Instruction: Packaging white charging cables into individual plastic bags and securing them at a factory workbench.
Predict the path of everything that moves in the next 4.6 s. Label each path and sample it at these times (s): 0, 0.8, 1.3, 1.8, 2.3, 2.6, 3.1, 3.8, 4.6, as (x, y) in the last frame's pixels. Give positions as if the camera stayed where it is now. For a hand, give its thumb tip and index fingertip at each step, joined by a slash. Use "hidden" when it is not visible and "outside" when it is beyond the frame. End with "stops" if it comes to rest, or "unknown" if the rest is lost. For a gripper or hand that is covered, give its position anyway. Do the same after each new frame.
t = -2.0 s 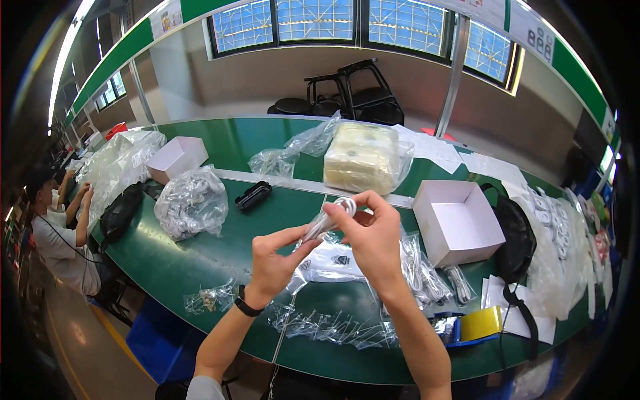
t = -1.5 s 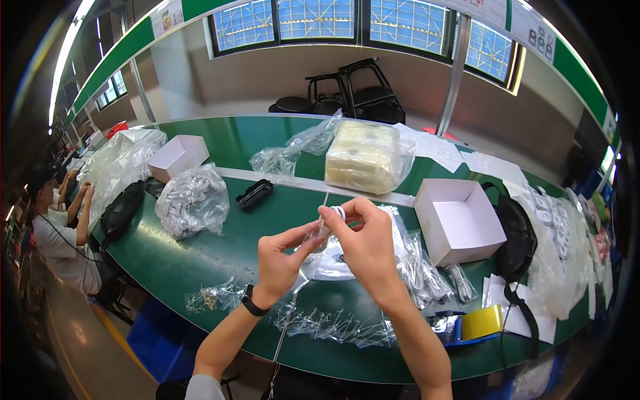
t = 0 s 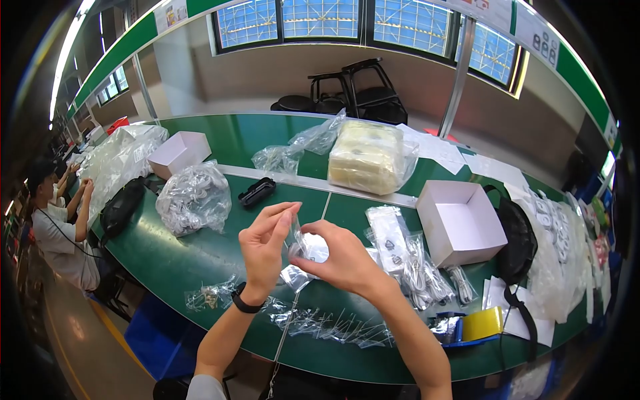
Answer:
coiled white charging cable: (297, 245) (306, 254) (324, 250) (320, 241) (324, 240) (348, 243) hidden hidden hidden
small clear plastic bag: (297, 240) (305, 241) (325, 237) (320, 231) (322, 233) (344, 233) hidden hidden hidden
small clear plastic bag: hidden hidden hidden hidden hidden hidden hidden (324, 235) (316, 224)
left hand: (286, 215)/(296, 207) (284, 210)/(288, 201) (315, 227)/(318, 217) (303, 220)/(311, 215) (303, 222)/(309, 220) (315, 225)/(323, 224) (315, 254)/(304, 241) (306, 240)/(297, 241) (302, 216)/(314, 223)
right hand: (295, 261)/(305, 231) (303, 230)/(297, 226) (324, 217)/(326, 222) (330, 213)/(328, 214) (329, 216)/(325, 217) (347, 208)/(344, 212) (403, 245)/(409, 243) (351, 231)/(363, 226) (329, 217)/(323, 233)

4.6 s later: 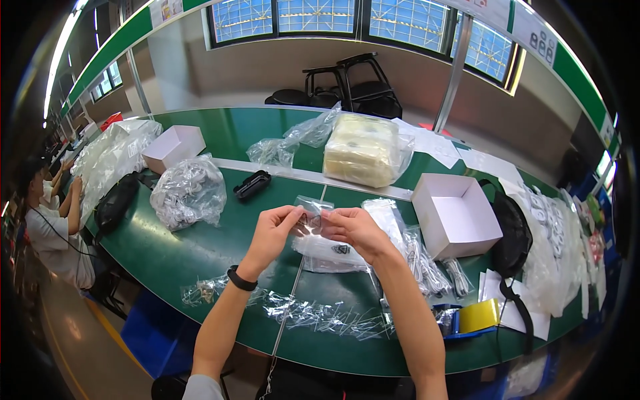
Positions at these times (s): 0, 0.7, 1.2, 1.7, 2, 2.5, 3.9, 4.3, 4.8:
coiled white charging cable: hidden hidden hidden hidden hidden hidden hidden (205, 246) (300, 200)
small clear plastic bag: (311, 217) (282, 213) (258, 202) (274, 214) (309, 229) (303, 228) (311, 217) (317, 222) (313, 240)
left hand: (297, 209)/(309, 216) (261, 194)/(276, 196) (233, 189)/(249, 188) (254, 196)/(269, 198) (294, 248)/(301, 250) (294, 230)/(298, 231) (187, 211)/(184, 190) (195, 224)/(194, 206) (299, 188)/(298, 174)
right hand: (324, 209)/(319, 226) (330, 240)/(340, 240) (339, 251)/(349, 248) (316, 205)/(320, 217) (314, 212)/(308, 222) (304, 222)/(303, 226) (326, 202)/(319, 205) (321, 210)/(310, 217) (316, 215)/(305, 223)

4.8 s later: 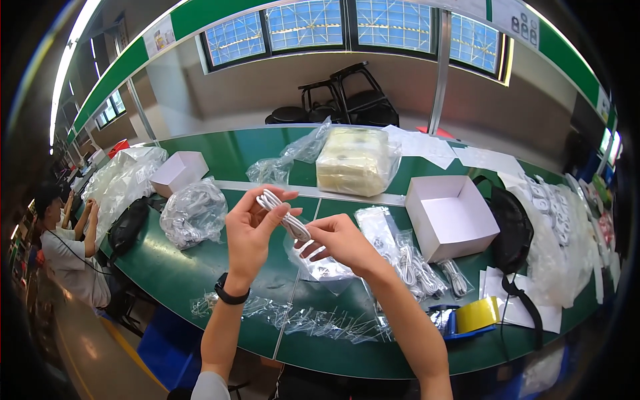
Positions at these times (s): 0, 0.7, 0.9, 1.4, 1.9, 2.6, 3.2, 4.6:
coiled white charging cable: (284, 215) (292, 221) (294, 221) (291, 226) (291, 228) (297, 232) (312, 259) (315, 248)
small clear plastic bag: (303, 250) (305, 250) (304, 253) (295, 255) (295, 253) (302, 248) (313, 245) (311, 237)
left hand: (281, 204)/(282, 191) (295, 218)/(289, 194) (297, 217)/(294, 194) (294, 222)/(296, 199) (295, 227)/(295, 202) (302, 229)/(302, 205) (320, 260)/(323, 239) (303, 233)/(308, 227)
right hand: (304, 227)/(295, 235) (308, 221)/(279, 236) (309, 229)/(276, 241) (307, 228)/(274, 242) (302, 230)/(293, 242) (306, 218)/(306, 218) (320, 213)/(323, 212) (315, 221)/(314, 218)

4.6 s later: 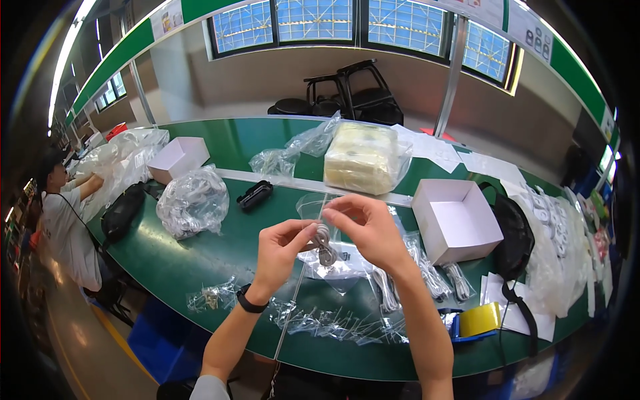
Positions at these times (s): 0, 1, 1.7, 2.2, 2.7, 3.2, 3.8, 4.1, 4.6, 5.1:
coiled white charging cable: hidden hidden hidden hidden (265, 225) (271, 218) (303, 236) (299, 237) (357, 199) (341, 221)
small clear plastic bag: hidden hidden (310, 240) (314, 220) (306, 219) (297, 220) (310, 241) (311, 250) (311, 230) (310, 235)
left hand: (314, 230)/(318, 223) (208, 205)/(203, 210) (200, 196)/(200, 188) (195, 222)/(196, 207) (293, 233)/(288, 225) (300, 220)/(297, 222) (308, 244)/(308, 237) (310, 253)/(314, 245) (303, 228)/(312, 236) (303, 234)/(297, 250)
right hand: (328, 218)/(327, 214) (329, 252)/(343, 239) (320, 248)/(330, 244) (324, 233)/(331, 230) (301, 232)/(300, 237) (311, 220)/(321, 204) (305, 239)/(310, 228) (300, 256)/(301, 223) (349, 195)/(353, 184) (314, 227)/(321, 223)

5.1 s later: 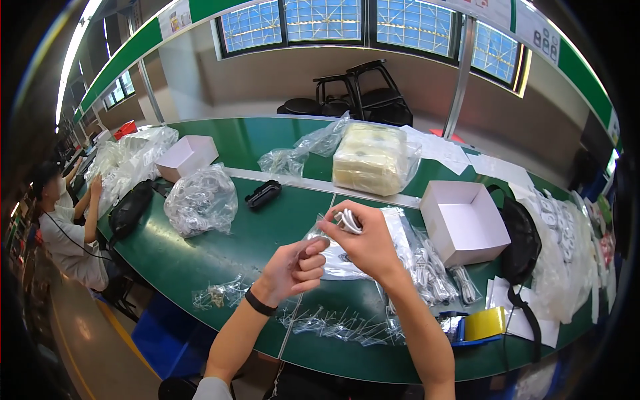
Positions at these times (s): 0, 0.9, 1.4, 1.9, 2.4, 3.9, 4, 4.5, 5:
coiled white charging cable: (349, 222) (374, 206) (376, 196) (367, 204) (351, 208) (334, 248) (331, 251) (316, 254) (316, 255)
small clear plastic bag: (318, 235) (323, 244) (325, 248) (318, 243) (315, 244) (327, 269) (326, 270) (317, 254) (316, 252)
left hand: (311, 234)/(305, 250) (327, 243)/(329, 249) (323, 242)/(326, 248) (310, 231)/(320, 245) (313, 233)/(324, 247) (337, 256)/(340, 248) (336, 255)/(340, 245) (328, 245)/(328, 222) (330, 255)/(316, 209)
right hand: (322, 227)/(329, 224) (354, 210)/(360, 190) (366, 192)/(368, 185) (363, 196)/(365, 198) (347, 210)/(351, 203) (325, 232)/(339, 229) (326, 234)/(337, 228) (334, 228)/(342, 231) (328, 240)/(329, 239)

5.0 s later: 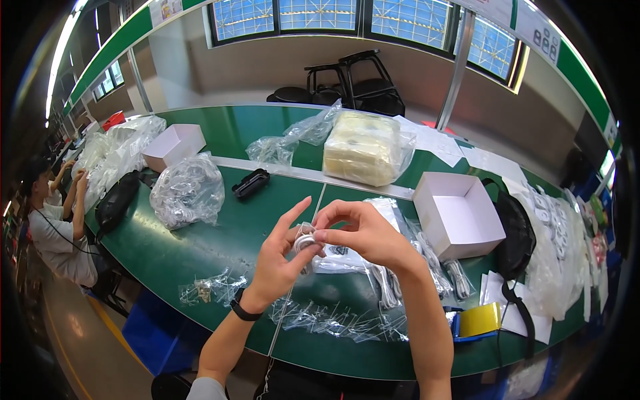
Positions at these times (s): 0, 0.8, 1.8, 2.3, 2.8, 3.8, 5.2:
coiled white charging cable: (305, 248) (314, 251) (305, 250) (316, 258) (316, 272) (371, 254) hidden
small clear plastic bag: (305, 245) (311, 243) (304, 245) (316, 250) (316, 264) (367, 241) hidden
left hand: (320, 248)/(306, 200) (305, 230)/(313, 224) (301, 235)/(306, 226) (301, 232)/(311, 233) (304, 235)/(305, 234) (313, 235)/(319, 225) (193, 197)/(188, 185)
right hand: (318, 232)/(319, 232) (322, 221)/(325, 214) (315, 222)/(321, 244) (328, 225)/(334, 223) (325, 236)/(332, 233) (361, 225)/(362, 223) (321, 226)/(328, 224)

